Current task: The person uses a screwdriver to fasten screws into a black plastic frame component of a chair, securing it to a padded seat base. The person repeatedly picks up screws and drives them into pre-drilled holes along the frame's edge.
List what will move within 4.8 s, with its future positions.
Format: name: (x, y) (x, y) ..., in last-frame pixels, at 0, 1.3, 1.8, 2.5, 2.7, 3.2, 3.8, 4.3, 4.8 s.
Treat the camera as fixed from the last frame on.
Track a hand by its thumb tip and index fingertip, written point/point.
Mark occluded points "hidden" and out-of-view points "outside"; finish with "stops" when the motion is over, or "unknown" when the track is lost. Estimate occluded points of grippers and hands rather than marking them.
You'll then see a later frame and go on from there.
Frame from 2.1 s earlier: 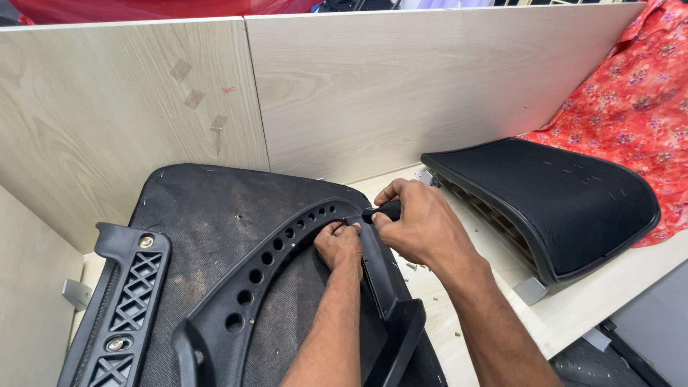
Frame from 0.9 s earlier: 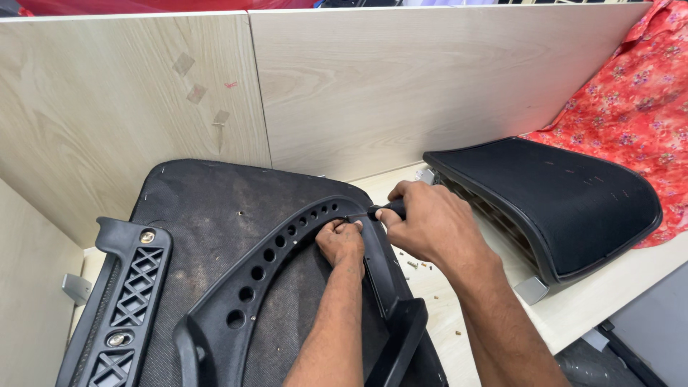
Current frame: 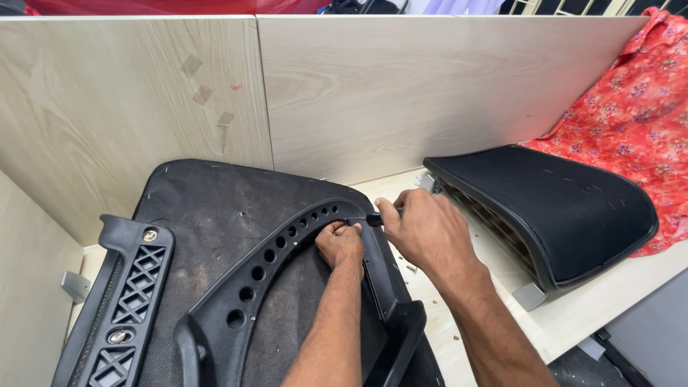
large black-handled screwdriver: (383, 218) (382, 211) (372, 200) (374, 195) (380, 194) (381, 197) (373, 199) (374, 196) (462, 196)
black plastic armrest frame with round holes: (271, 254) (268, 257) (267, 257) (268, 259) (266, 260) (267, 257) (264, 258) (265, 258) (238, 257)
left hand: (359, 228)/(353, 225) (358, 219)/(363, 208) (351, 217)/(356, 212) (355, 216)/(356, 215) (357, 221)/(355, 216) (360, 224)/(349, 209) (358, 225)/(347, 206) (357, 224)/(348, 208) (327, 213)/(320, 197)
right hand: (384, 208)/(400, 219) (386, 199)/(393, 184) (379, 212)/(363, 187) (362, 194)/(378, 170) (378, 191)/(382, 162) (386, 200)/(380, 174) (385, 206)/(374, 179) (374, 198)/(377, 175) (465, 189)/(490, 165)

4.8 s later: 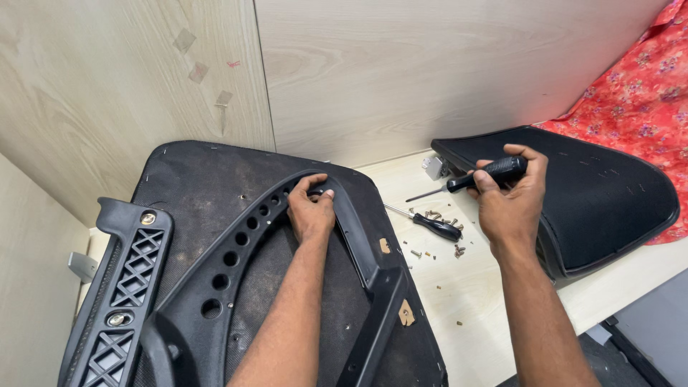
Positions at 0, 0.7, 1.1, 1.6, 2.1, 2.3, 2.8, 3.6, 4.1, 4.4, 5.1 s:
large black-handled screwdriver: (473, 180) (475, 206) (499, 199) (509, 205) (511, 211) (514, 213) (521, 190) (448, 170) (436, 171) (422, 183) (426, 180)
black plastic armrest frame with round holes: (242, 238) (225, 235) (216, 249) stops
small metal screw: hidden hidden hidden hidden hidden hidden (445, 215) (366, 202) (358, 217) (350, 230) (352, 224)
left hand: (331, 195)/(324, 178) (357, 183)/(347, 182) (419, 209)/(413, 201) (445, 221)/(434, 212) (442, 216)/(429, 208) (442, 216)/(429, 206) (448, 218)/(429, 204) (366, 202)/(368, 208) (354, 215)/(357, 217) (354, 225)/(356, 225) (353, 224)/(351, 223)
right hand: (477, 172)/(505, 147) (475, 201)/(489, 181) (499, 195)/(511, 180) (502, 207)/(511, 192) (505, 210)/(516, 195) (509, 211)/(521, 195) (527, 178)/(548, 164) (472, 146)/(482, 131) (457, 143)/(462, 128) (442, 152)/(447, 135) (442, 156)/(447, 137)

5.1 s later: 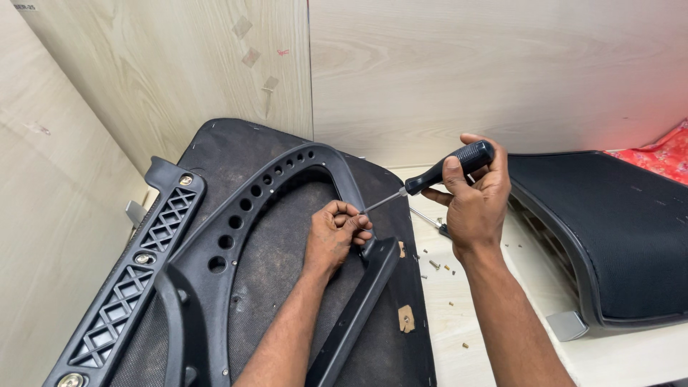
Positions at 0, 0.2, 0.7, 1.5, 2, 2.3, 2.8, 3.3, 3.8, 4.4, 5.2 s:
large black-handled screwdriver: (430, 178) (429, 179) (417, 177) (428, 177) (407, 202) (405, 205) (403, 206) (402, 205) (417, 201) (425, 193) (419, 182)
small metal screw: (360, 214) (360, 214) (357, 217) (370, 211) (362, 248) (361, 248) (360, 248) (361, 247) (370, 241) (372, 234) (367, 224)
left hand: (360, 214)/(359, 213) (360, 215)/(359, 213) (364, 219)/(362, 217) (366, 234)/(330, 194) (356, 228)/(337, 195) (356, 228)/(342, 200) (369, 218)/(331, 209) (375, 225)/(350, 216) (356, 208)/(368, 214) (355, 218)/(378, 213) (368, 224)/(372, 227)
right hand: (449, 156)/(459, 138) (448, 158)/(458, 140) (421, 174)/(461, 123) (432, 174)/(468, 128) (407, 202)/(426, 155) (406, 205)/(424, 158) (403, 205)/(422, 160) (400, 202)/(424, 159) (418, 188)/(428, 168) (427, 178)/(441, 158) (417, 169)/(432, 146)

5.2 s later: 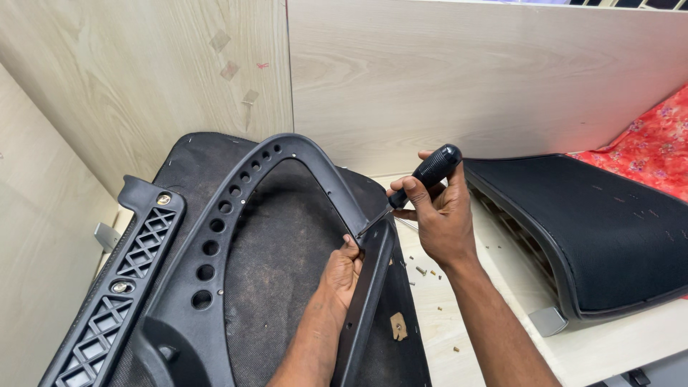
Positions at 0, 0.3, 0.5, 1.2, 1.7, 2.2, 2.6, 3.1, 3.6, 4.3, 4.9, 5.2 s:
large black-handled screwdriver: (409, 191) (407, 192) (412, 191) (423, 189) (423, 188) (412, 190) (410, 189) (414, 194) (413, 198) (413, 197) (403, 196) (404, 196)
black plastic armrest frame with round holes: (217, 226) (218, 225) (218, 227) (222, 226) (222, 226) (233, 242) (227, 240) (230, 243) (234, 245) stops
small metal screw: (359, 235) (358, 236) (360, 237) (368, 237) (368, 237) (367, 237) (367, 237) (367, 243) stops
left hand: (356, 234)/(360, 237) (356, 241)/(360, 237) (352, 233)/(365, 235) (365, 242)/(367, 239) (367, 242)/(366, 243) (379, 238)/(378, 244) (372, 238)/(376, 235) (372, 244)/(371, 241) (372, 251)/(375, 256) (371, 251)/(372, 246) (374, 250)/(372, 248) (369, 245)/(372, 247)
right hand: (407, 178)/(419, 156) (404, 180)/(417, 157) (412, 178)/(425, 155) (423, 176)/(436, 154) (420, 173)/(433, 156) (402, 177)/(414, 159) (404, 174)/(416, 159) (406, 182)/(439, 148) (403, 187)/(435, 142) (404, 186)/(433, 145) (406, 187)/(427, 139) (410, 186)/(427, 146)

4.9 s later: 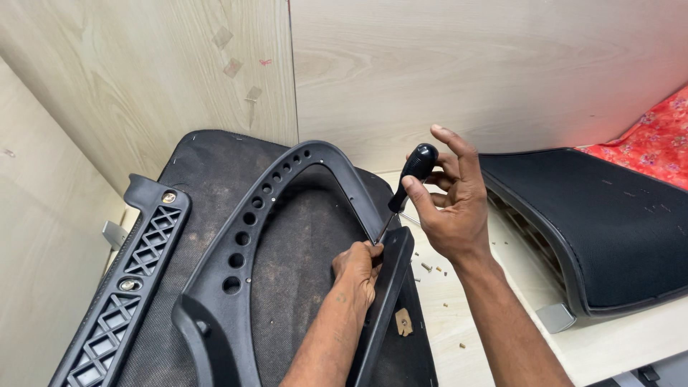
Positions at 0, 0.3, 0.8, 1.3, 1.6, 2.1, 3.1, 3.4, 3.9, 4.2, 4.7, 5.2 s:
large black-handled screwdriver: (405, 191) (407, 192) (405, 193) (406, 191) (403, 189) (400, 182) (410, 192) (417, 199) (409, 195) (405, 193) (403, 193) (400, 192)
small metal screw: (377, 243) (375, 240) (374, 243) (375, 240) (370, 235) (370, 228) (367, 233) (371, 230) (370, 228) stops
left hand: (377, 246)/(375, 244) (372, 241)/(375, 243) (372, 245)/(378, 246) (372, 242)/(374, 242) (366, 240)/(370, 242) (362, 236)/(364, 243) (397, 244)/(377, 252) stops
right hand: (409, 183)/(430, 133) (413, 181)/(430, 140) (411, 184)/(426, 146) (417, 185)/(432, 147) (411, 188)/(429, 144) (406, 183)/(427, 138) (419, 183)/(448, 159) (422, 191)/(455, 158) (412, 186)/(433, 155) (424, 191)/(435, 147) (414, 184)/(429, 150) (405, 183)/(422, 148)

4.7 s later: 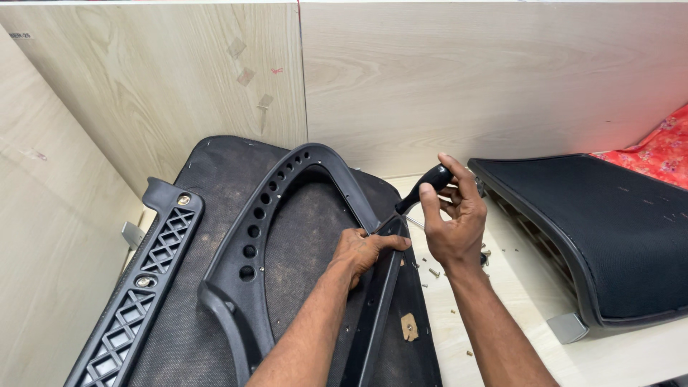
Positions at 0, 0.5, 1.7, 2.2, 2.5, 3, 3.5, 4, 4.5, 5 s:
right hand: (424, 190)/(439, 156) (415, 188)/(432, 154) (415, 187)/(431, 152) (408, 188)/(420, 149) (420, 190)/(442, 163) (410, 193)/(430, 162) (414, 192)/(435, 159) (432, 192)/(448, 163) (425, 188)/(452, 183) (422, 183)/(444, 178)

